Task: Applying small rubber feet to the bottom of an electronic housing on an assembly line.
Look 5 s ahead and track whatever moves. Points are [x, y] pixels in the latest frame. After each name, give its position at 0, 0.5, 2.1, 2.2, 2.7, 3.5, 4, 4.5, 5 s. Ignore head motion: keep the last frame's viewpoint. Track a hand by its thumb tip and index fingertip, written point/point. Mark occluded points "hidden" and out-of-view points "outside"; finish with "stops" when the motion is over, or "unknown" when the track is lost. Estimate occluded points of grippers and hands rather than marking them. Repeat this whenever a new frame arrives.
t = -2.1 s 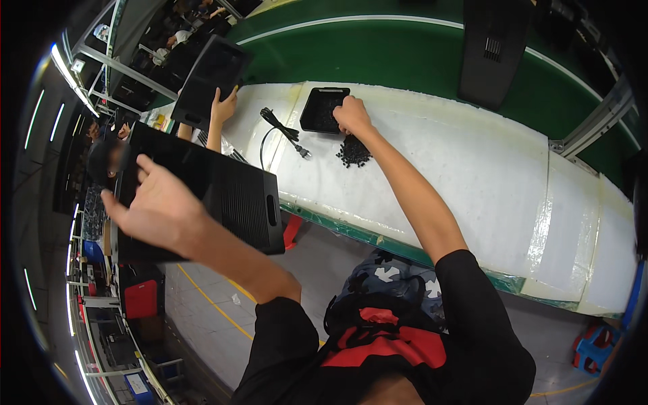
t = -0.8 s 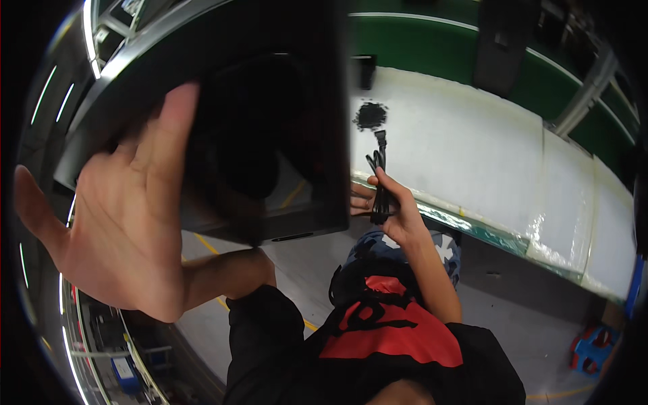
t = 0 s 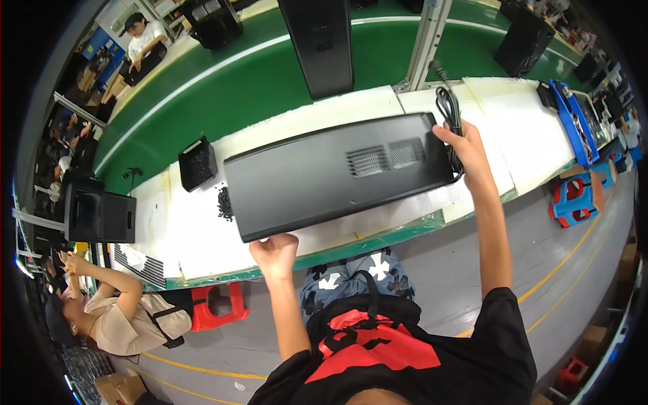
black vented electronic housing: [339, 174] [324, 172] [319, 175] stops
bundled black power cord: [450, 116] [349, 94] [364, 93] stops
left hand: [254, 221]/[257, 218] [261, 236]/[269, 230] [239, 268]/[249, 259] [257, 263]/[267, 254] [317, 247]/[321, 237] [325, 247]/[330, 243] [304, 239]/[319, 233] [307, 240]/[317, 230] [312, 250]/[318, 234]
right hand: [436, 128]/[446, 133] [358, 89]/[380, 89] [256, 267]/[237, 259] [270, 263]/[253, 257] [354, 230]/[349, 224] [437, 162]/[433, 157] [440, 164]/[434, 155] [442, 170]/[431, 154] [441, 170]/[429, 153]

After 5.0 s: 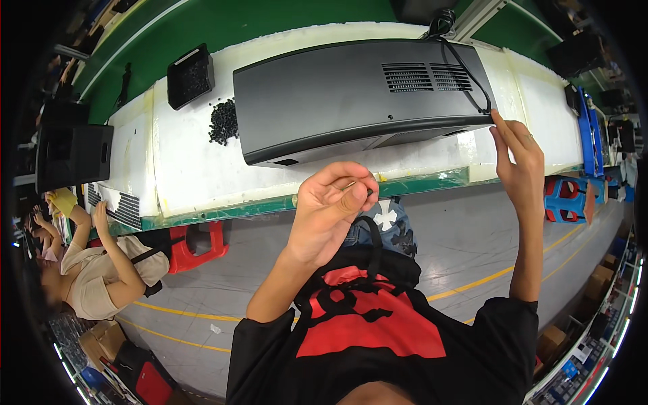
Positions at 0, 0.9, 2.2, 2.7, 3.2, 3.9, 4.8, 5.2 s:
small black rubber foot: hidden hidden hidden [240, 209] [376, 194] [478, 110] [478, 116] hidden
left hand: [358, 189]/[364, 169] [362, 182]/[370, 169] [213, 141]/[211, 134] [234, 217]/[235, 197] [358, 207]/[371, 195] [353, 201]/[373, 209] [239, 203]/[256, 200] [292, 161]/[279, 149]
right hand: [498, 132]/[493, 111] [399, 176]/[395, 173] [429, 107]/[418, 90] [373, 121]/[374, 95] [386, 200]/[381, 195] [488, 121]/[486, 114] [482, 131]/[482, 112] [451, 141]/[460, 116]

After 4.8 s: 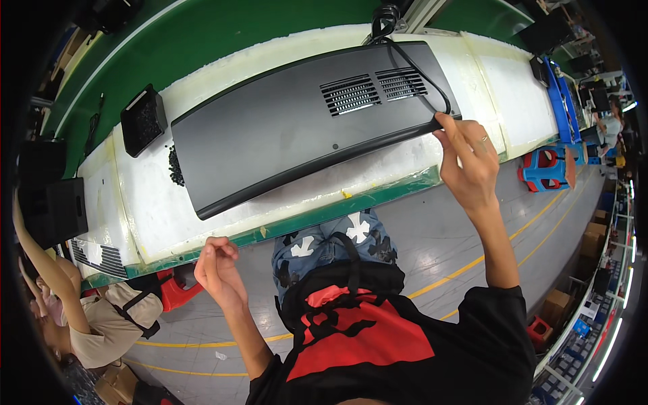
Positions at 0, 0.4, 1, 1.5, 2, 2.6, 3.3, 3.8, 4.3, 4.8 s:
black vented electronic housing: [312, 124] [315, 118] [358, 83] [354, 118] [353, 119] [372, 99] outside outside outside outside
left hand: [209, 247]/[225, 241] [254, 192]/[241, 180] [224, 174]/[172, 122] [264, 186]/[215, 150] [264, 191]/[212, 160] [224, 143]/[197, 111] [303, 94]/[312, 90] [327, 111]/[332, 114] [296, 123]/[303, 125] [304, 110]/[311, 113]
right hand: [442, 131]/[440, 113] [412, 144]/[420, 114] [533, 90]/[508, 54] [478, 132]/[474, 97] [494, 124]/[472, 95] [540, 92]/[519, 69] unknown

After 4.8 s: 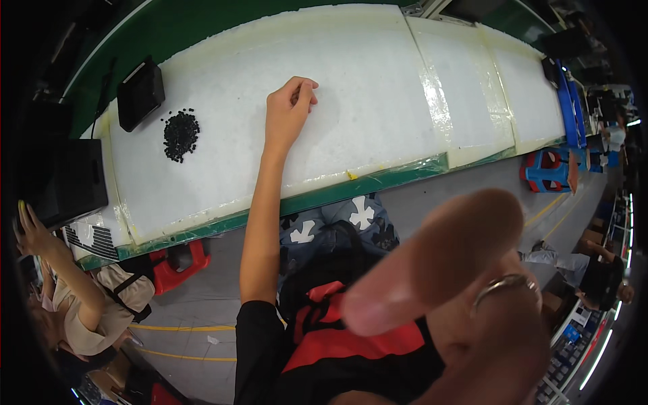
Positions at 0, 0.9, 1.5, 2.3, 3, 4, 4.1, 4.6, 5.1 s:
black vented electronic housing: [61, 182] [61, 182] [61, 182] [60, 189] [72, 299] [141, 402] [140, 403] [231, 180] [390, 80]
bundled black power cord: hidden hidden [101, 93] [101, 93] hidden [168, 310] [160, 305] [532, 187] [528, 78]
left hand: [309, 84]/[316, 89] [296, 103]/[307, 104] [52, 227]/[54, 199] unknown
right hand: [364, 369]/[344, 356] [320, 347]/[276, 310] [288, 141]/[259, 109] [314, 123]/[307, 106] [259, 149]/[251, 139] [152, 313]/[164, 313] [153, 317]/[164, 318] [526, 142]/[505, 138] [529, 63]/[514, 56]

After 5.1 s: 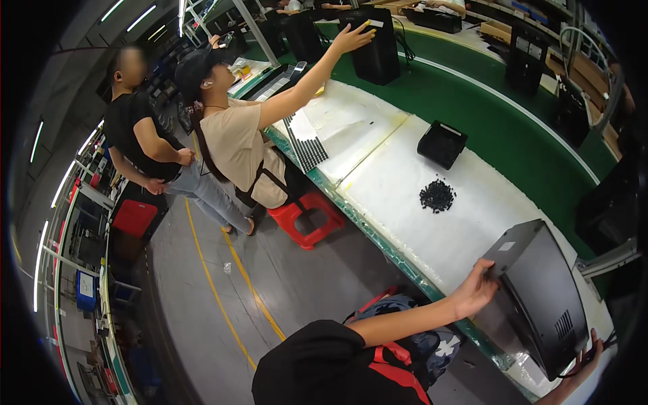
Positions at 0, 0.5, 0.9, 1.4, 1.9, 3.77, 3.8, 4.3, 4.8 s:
black vented electronic housing: [537, 296] [528, 287] [527, 278] stops
bundled black power cord: [593, 352] [593, 335] [591, 276] [586, 298] stops
small black rubber foot: hidden hidden hidden hidden hidden hidden hidden [449, 269] [468, 302]
left hand: [490, 260]/[499, 264] [472, 251]/[476, 256] [463, 246]/[473, 251] [424, 203]/[422, 190] [417, 198]/[418, 195] [407, 195]/[407, 194] [406, 193]/[405, 193] [445, 269]/[453, 269] [461, 294]/[467, 292]
right hand: [603, 344]/[601, 336] [597, 330]/[592, 322] [593, 270]/[584, 282] [608, 324]/[604, 322] [567, 375]/[572, 367] [552, 367]/[558, 359] [552, 368]/[558, 360] [469, 283]/[475, 270] [471, 302]/[479, 292]

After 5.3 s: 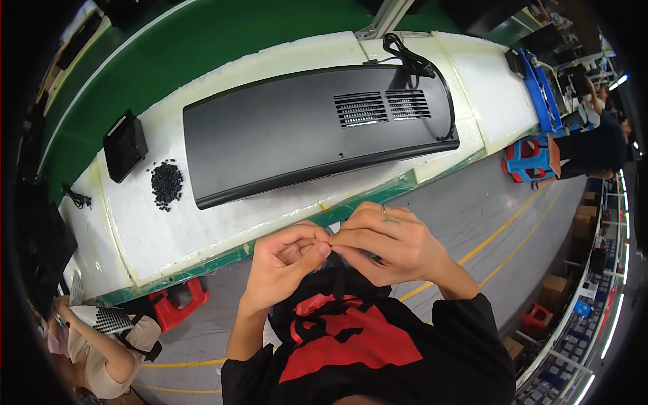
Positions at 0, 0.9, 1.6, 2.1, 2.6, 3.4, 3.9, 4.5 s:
small black rubber foot: [330, 244] [455, 137] hidden hidden hidden hidden hidden hidden
small black rubber foot: hidden hidden [317, 242] [337, 250] [343, 248] [444, 137] stops
left hand: [324, 250]/[330, 240] [333, 248]/[341, 240] [308, 238]/[326, 226] [325, 249]/[335, 231] [334, 253]/[335, 234] [336, 242]/[331, 229] [324, 238]/[319, 226] [310, 237]/[307, 226]
right hand: [344, 246]/[341, 239] [463, 138]/[465, 136] [458, 137]/[445, 117] [356, 260]/[357, 254] [347, 249]/[346, 244] [455, 140]/[455, 136] [454, 141]/[454, 137] [458, 135]/[456, 131]

